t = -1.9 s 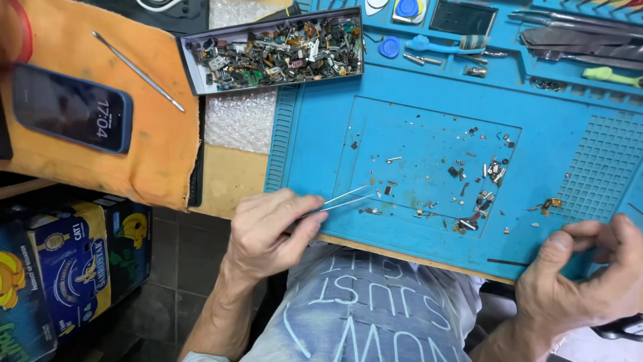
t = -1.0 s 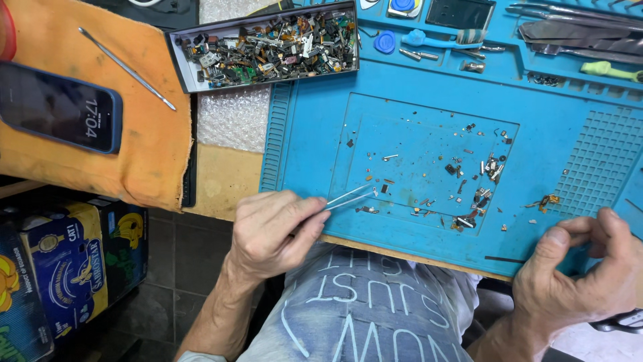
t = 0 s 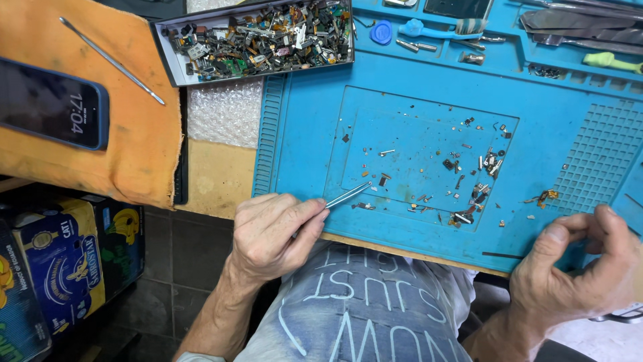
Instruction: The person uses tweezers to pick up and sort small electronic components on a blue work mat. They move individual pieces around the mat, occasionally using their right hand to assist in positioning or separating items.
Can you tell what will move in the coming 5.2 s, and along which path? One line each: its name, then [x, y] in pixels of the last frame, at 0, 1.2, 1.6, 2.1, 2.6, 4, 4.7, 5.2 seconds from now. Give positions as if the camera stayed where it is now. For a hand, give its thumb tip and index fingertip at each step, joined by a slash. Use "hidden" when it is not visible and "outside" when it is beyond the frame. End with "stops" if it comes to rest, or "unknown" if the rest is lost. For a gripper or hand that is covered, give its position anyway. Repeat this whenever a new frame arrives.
metal tweezers: [337, 200] [310, 188] [202, 119] [333, 192] [270, 140] [233, 82] [330, 180] [323, 180]
left hand: [326, 208]/[322, 206] [297, 201]/[288, 195] [205, 136]/[193, 130] [323, 198]/[319, 194] [258, 154]/[252, 152] [231, 101]/[225, 91] [322, 183]/[318, 184] [312, 185]/[310, 189]
right hand: [577, 225]/[604, 210] [577, 228]/[601, 213] [567, 227]/[596, 213] [566, 229]/[594, 213] [564, 229]/[592, 215] [573, 220]/[597, 204] [571, 222]/[591, 208] [571, 223]/[592, 207]

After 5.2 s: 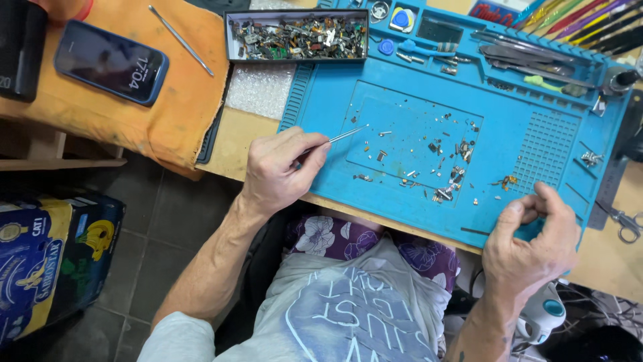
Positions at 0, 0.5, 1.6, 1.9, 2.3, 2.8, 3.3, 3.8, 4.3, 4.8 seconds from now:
metal tweezers: [336, 139] [328, 92] [329, 84] [333, 69] [394, 144] [381, 134] [395, 151] [396, 147] [383, 139] [365, 106]
left hand: [326, 142]/[324, 145] [316, 103]/[314, 98] [317, 91]/[315, 91] [324, 81]/[321, 76] [382, 151]/[381, 145] [369, 139]/[366, 136] [384, 159]/[383, 154] [387, 156]/[385, 153] [371, 150]/[368, 147] [357, 118]/[351, 112]
right hand: [527, 204]/[540, 185] [522, 208]/[537, 191] [519, 211]/[539, 196] [519, 210]/[534, 198] [521, 207]/[531, 198] stops

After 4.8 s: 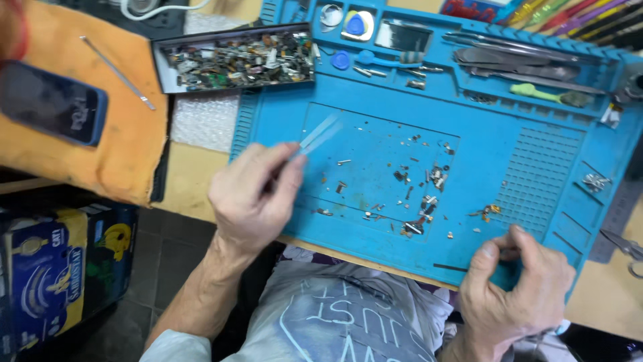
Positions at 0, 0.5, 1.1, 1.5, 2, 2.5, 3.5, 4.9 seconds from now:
metal tweezers: [309, 142] [375, 160] [268, 104] [327, 173] [368, 178] [367, 180] [375, 172] [385, 147]
left hand: [300, 158]/[295, 150] [364, 171]/[362, 163] [262, 123]/[258, 118] [317, 187]/[312, 177] [355, 187]/[355, 180] [354, 188]/[351, 184] [360, 179]/[359, 177] [373, 155]/[372, 151]

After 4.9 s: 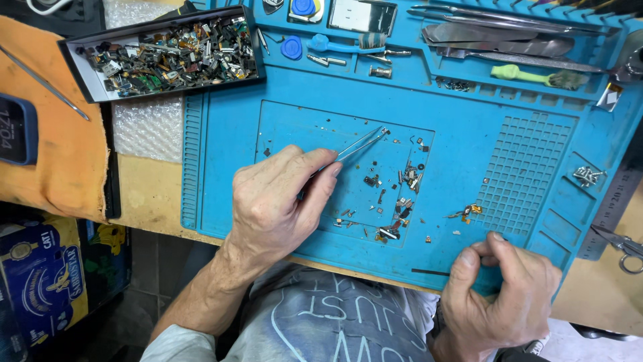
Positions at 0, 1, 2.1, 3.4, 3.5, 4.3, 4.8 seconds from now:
metal tweezers: [348, 153] [349, 149] [347, 148] [350, 171] [357, 169] [307, 148] [241, 156]
left hand: [335, 162]/[333, 159] [335, 158]/[335, 154] [335, 156]/[333, 154] [338, 183]/[334, 175] [346, 178]/[342, 173] [294, 165]/[291, 158] [231, 174]/[224, 167]

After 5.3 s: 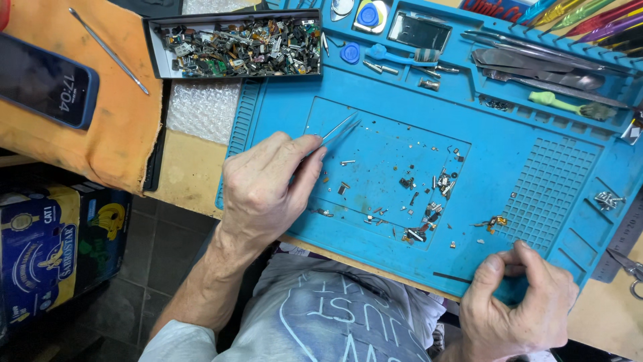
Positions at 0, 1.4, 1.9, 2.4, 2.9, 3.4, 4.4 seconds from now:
metal tweezers: [331, 135] [348, 123] [345, 120] [343, 121] [344, 122] [344, 125] [287, 73]
left hand: [322, 146]/[318, 142] [336, 128]/[334, 120] [332, 125]/[330, 118] [331, 125]/[328, 121] [331, 122]/[326, 125] [333, 128]/[328, 125] [277, 86]/[268, 81]
right hand: [509, 252]/[518, 244] [515, 253]/[531, 247] [514, 255]/[531, 248] [516, 252]/[529, 247] [514, 253]/[530, 247] [512, 253]/[529, 247] [504, 255]/[523, 243]

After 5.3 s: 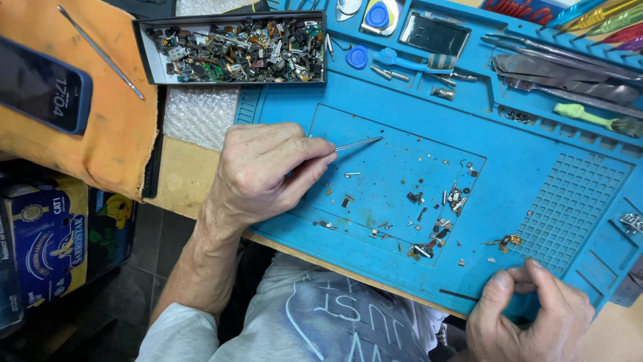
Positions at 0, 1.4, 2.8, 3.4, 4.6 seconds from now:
metal tweezers: [346, 147] [403, 166] [431, 174] [420, 171] [434, 173]
left hand: [334, 150]/[328, 150] [394, 179]/[387, 169] [419, 186]/[414, 174] [403, 179]/[400, 174] [420, 182]/[416, 176]
right hand: [514, 272]/[532, 264] [507, 275]/[520, 271] [508, 275]/[521, 273] [505, 274]/[519, 272] [507, 273]/[517, 267]

